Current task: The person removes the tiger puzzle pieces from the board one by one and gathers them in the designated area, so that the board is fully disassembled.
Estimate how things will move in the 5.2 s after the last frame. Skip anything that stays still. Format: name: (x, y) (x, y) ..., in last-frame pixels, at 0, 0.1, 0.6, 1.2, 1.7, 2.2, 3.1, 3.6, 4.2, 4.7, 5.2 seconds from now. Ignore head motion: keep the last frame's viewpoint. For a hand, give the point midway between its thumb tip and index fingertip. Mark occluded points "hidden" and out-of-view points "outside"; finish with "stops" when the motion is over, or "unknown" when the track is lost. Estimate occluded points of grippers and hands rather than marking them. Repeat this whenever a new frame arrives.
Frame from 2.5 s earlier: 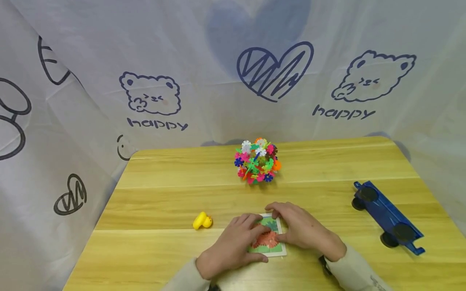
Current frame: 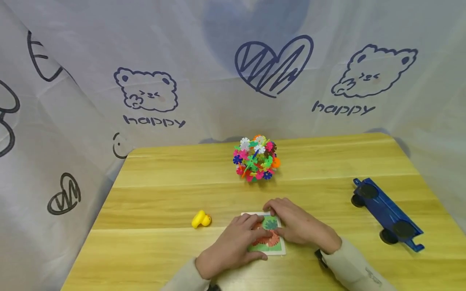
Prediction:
green puzzle piece with teal leaf: (271, 222) (271, 223) (272, 224) (284, 224) (286, 220) (289, 217) (290, 213) stops
orange tiger-back puzzle piece: (274, 234) (274, 234) (274, 234) (274, 234) (274, 234) (274, 234) (274, 234) (274, 232) (274, 232) (275, 230) (282, 217)
right hand: (266, 216) (266, 218) (267, 219) (282, 219) (281, 218) (285, 214) (273, 216) (270, 229) (270, 228) (269, 224) (281, 213)

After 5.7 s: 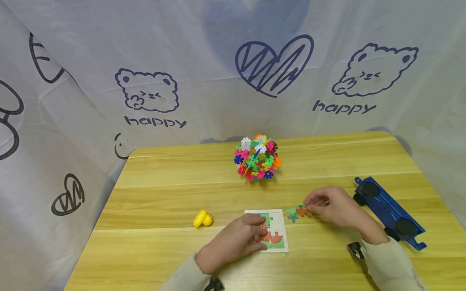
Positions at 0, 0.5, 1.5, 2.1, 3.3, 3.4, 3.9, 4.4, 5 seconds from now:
orange and green corner puzzle piece: (277, 241) (277, 241) (277, 241) (277, 238) (276, 238) (276, 237) (276, 238) (277, 238) (295, 217)
right hand: (300, 204) (302, 205) (288, 209) (272, 234) (269, 233) (270, 233) (269, 232) (270, 231) (287, 208)

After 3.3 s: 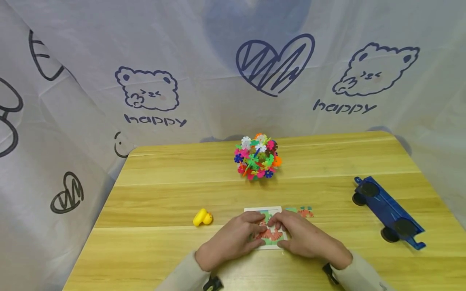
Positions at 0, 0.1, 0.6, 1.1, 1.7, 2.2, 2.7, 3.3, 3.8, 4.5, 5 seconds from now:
orange and green corner puzzle piece: (276, 237) (276, 237) (276, 237) (276, 237) (294, 217) (314, 208) (322, 209) stops
right hand: (269, 232) (269, 232) (269, 232) (270, 230) (287, 207) (304, 198) (312, 200) (310, 202) (306, 205) (271, 210) (260, 211)

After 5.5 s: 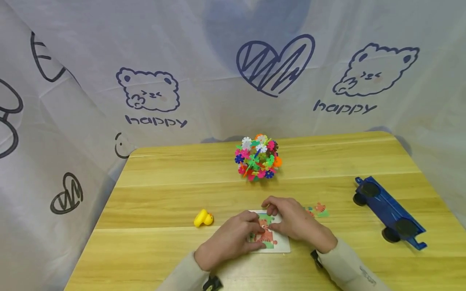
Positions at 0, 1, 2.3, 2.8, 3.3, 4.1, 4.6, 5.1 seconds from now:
green puzzle piece with orange tab: (266, 219) (266, 219) (279, 208) (295, 209) (314, 206) (312, 221) (301, 229) (297, 230)
right hand: (262, 213) (263, 214) (277, 203) (294, 203) (309, 199) (307, 211) (296, 219) (292, 221)

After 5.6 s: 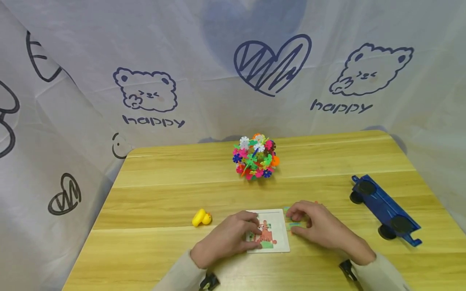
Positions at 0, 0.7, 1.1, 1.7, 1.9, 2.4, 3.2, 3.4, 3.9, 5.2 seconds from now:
orange tiger-body puzzle piece: (265, 229) (265, 229) (262, 224) (263, 225) (263, 224) (263, 223) (264, 224) (266, 222) (285, 218) (312, 229)
right hand: (284, 220) (264, 220) (257, 222) (257, 224) (256, 220) (259, 213) (259, 214) (260, 211) (279, 204) (302, 211)

